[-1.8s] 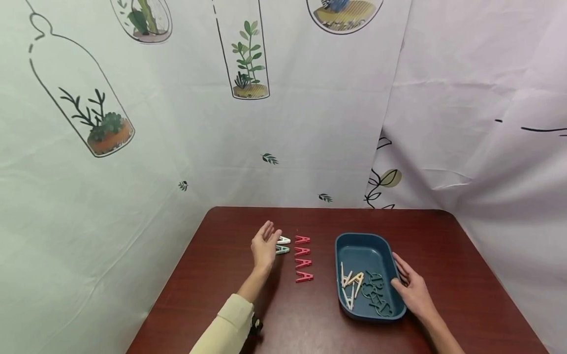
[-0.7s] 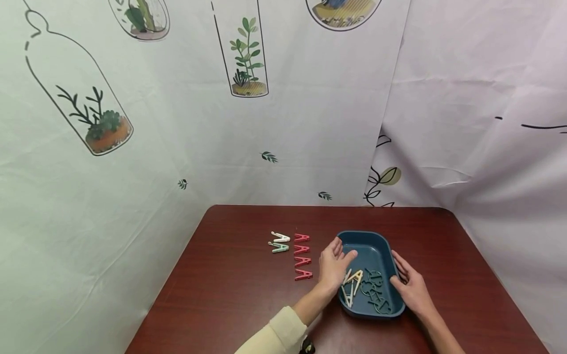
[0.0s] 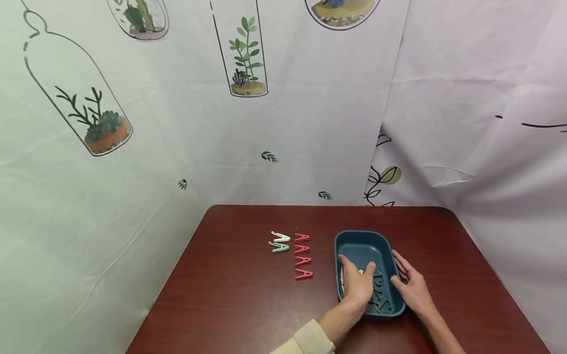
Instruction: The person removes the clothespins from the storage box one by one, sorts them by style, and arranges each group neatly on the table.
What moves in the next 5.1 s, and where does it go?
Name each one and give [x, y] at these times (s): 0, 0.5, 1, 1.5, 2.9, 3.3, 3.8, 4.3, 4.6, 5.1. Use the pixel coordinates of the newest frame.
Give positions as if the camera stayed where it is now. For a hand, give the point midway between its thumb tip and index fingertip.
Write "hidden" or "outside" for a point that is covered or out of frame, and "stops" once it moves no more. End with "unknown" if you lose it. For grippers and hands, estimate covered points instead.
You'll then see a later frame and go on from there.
pale pink clothespin: [345, 275] [344, 275] [360, 258] [356, 260] [360, 253] [365, 252] [368, 255] [375, 252] [377, 250] [362, 246]
left hand: [354, 260] [355, 262] [357, 255] [354, 260] [359, 251] [366, 252] [370, 253] [375, 251] [376, 249] [358, 247]

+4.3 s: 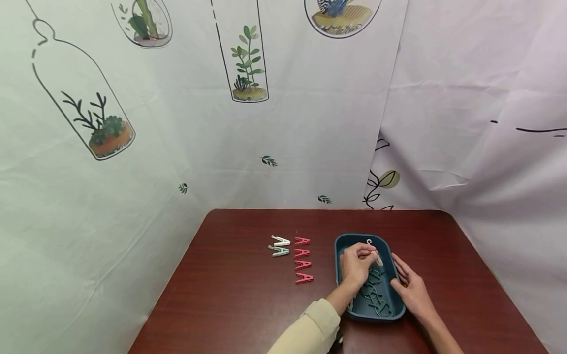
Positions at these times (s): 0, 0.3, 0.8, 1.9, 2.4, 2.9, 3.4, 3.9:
pale pink clothespin: [375, 256] [377, 253] [362, 249] [295, 248] [282, 257] [279, 259] stops
left hand: [375, 254] [376, 253] [359, 250] [288, 256] [275, 266] [271, 268] [270, 268] [267, 266]

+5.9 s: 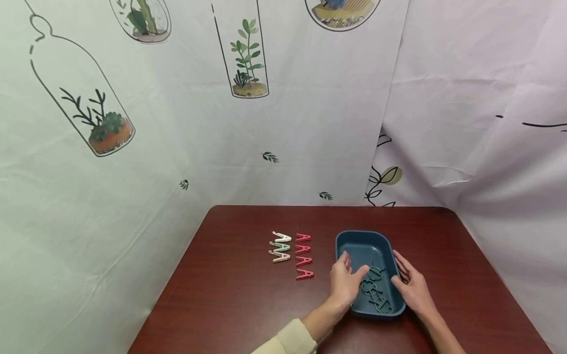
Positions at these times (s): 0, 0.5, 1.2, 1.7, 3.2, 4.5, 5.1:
yellow clothespin: [358, 277] [359, 275] [362, 271] [364, 268] [379, 266] [354, 254] [319, 255]
left hand: [354, 260] [359, 270] [363, 272] [362, 267] [375, 262] [342, 253] [305, 253]

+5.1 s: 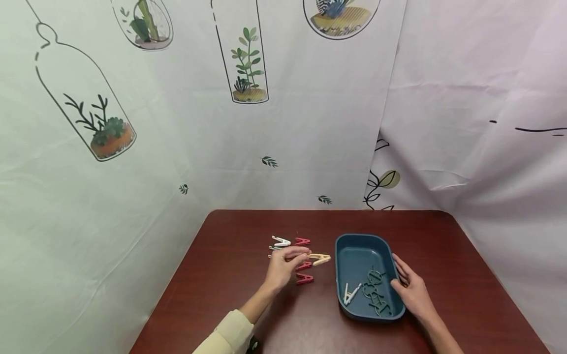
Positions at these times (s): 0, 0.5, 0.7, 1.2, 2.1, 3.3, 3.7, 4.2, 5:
yellow clothespin: [319, 259] [295, 264] [288, 267] [280, 271] stops
left hand: [305, 257] [278, 262] [273, 265] [264, 271] [265, 269] [240, 247] [246, 237] [273, 229] [331, 251]

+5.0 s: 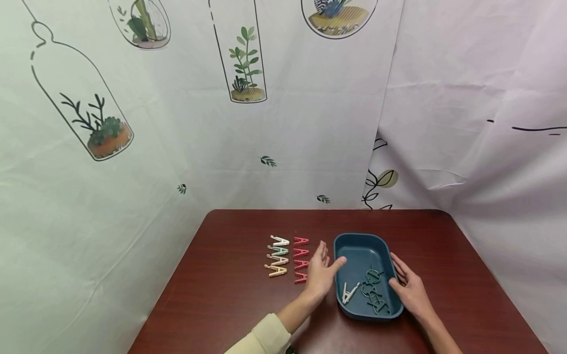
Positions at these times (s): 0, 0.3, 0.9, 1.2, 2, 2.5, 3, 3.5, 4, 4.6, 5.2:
grayish-white clothespin: [349, 293] [349, 293] hidden hidden hidden [368, 285] [374, 273] [365, 266] [349, 258] [318, 258] [291, 266]
left hand: [330, 251] [342, 260] [355, 274] [362, 287] unknown

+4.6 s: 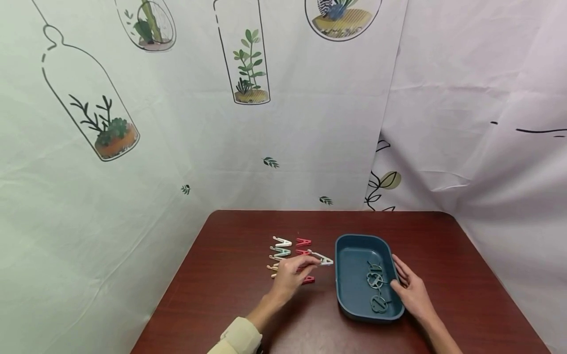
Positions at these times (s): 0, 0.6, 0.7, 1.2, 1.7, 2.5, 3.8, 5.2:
grayish-white clothespin: [321, 259] [293, 267] [290, 268] [281, 277] [279, 282] stops
left hand: [315, 269] [284, 275] [281, 276] [272, 283] [269, 290] [267, 289] [266, 244] [358, 250]

